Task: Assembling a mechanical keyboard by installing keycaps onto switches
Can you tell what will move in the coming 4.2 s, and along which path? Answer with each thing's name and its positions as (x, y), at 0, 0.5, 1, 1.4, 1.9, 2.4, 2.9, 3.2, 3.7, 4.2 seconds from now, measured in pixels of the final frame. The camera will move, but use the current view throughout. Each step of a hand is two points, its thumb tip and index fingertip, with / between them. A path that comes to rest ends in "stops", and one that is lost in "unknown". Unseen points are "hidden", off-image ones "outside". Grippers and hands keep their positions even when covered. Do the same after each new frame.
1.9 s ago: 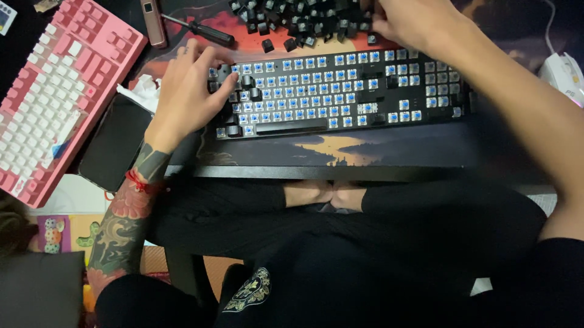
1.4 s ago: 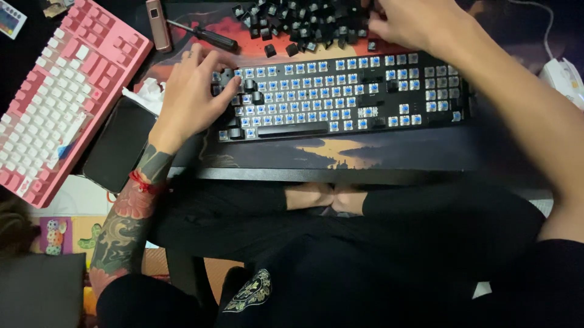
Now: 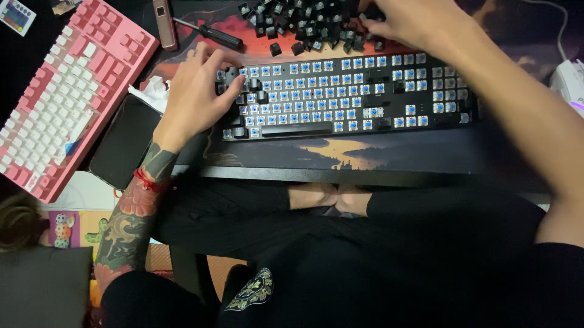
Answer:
black keycap: (372, 12) (364, 45) (363, 51) hidden hidden hidden hidden hidden hidden hidden
right hand: (367, 26)/(370, 15) (376, 62)/(360, 16) (373, 61)/(353, 43) (324, 105)/(316, 104) (311, 110)/(304, 105) (310, 112)/(305, 107) (306, 116)/(302, 108) (306, 114)/(305, 108) (305, 115)/(310, 110) (305, 109)/(310, 99)

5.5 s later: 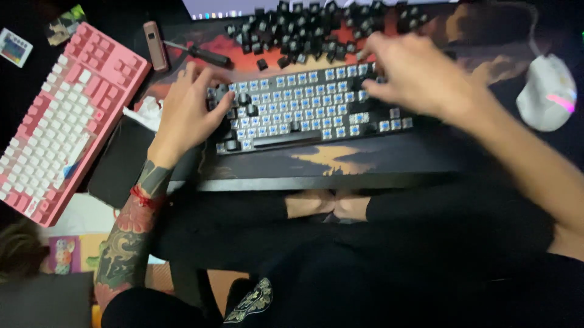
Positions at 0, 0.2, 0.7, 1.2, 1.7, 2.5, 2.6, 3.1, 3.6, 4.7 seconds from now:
right hand: (373, 84)/(376, 52) (360, 99)/(363, 88) (357, 89)/(360, 80) (358, 87)/(366, 82) (367, 91)/(372, 80) (367, 95)/(367, 88) (369, 92)/(371, 87) (372, 92)/(378, 85) (366, 98)/(374, 94) (365, 97)/(363, 81)

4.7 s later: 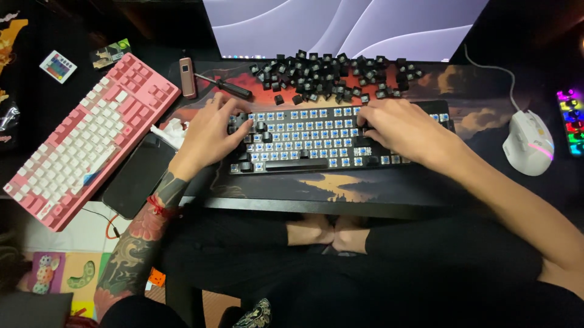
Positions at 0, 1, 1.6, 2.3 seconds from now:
right hand: (370, 136)/(368, 123) (380, 132)/(390, 127) (372, 130)/(387, 122) (373, 131)/(384, 117)

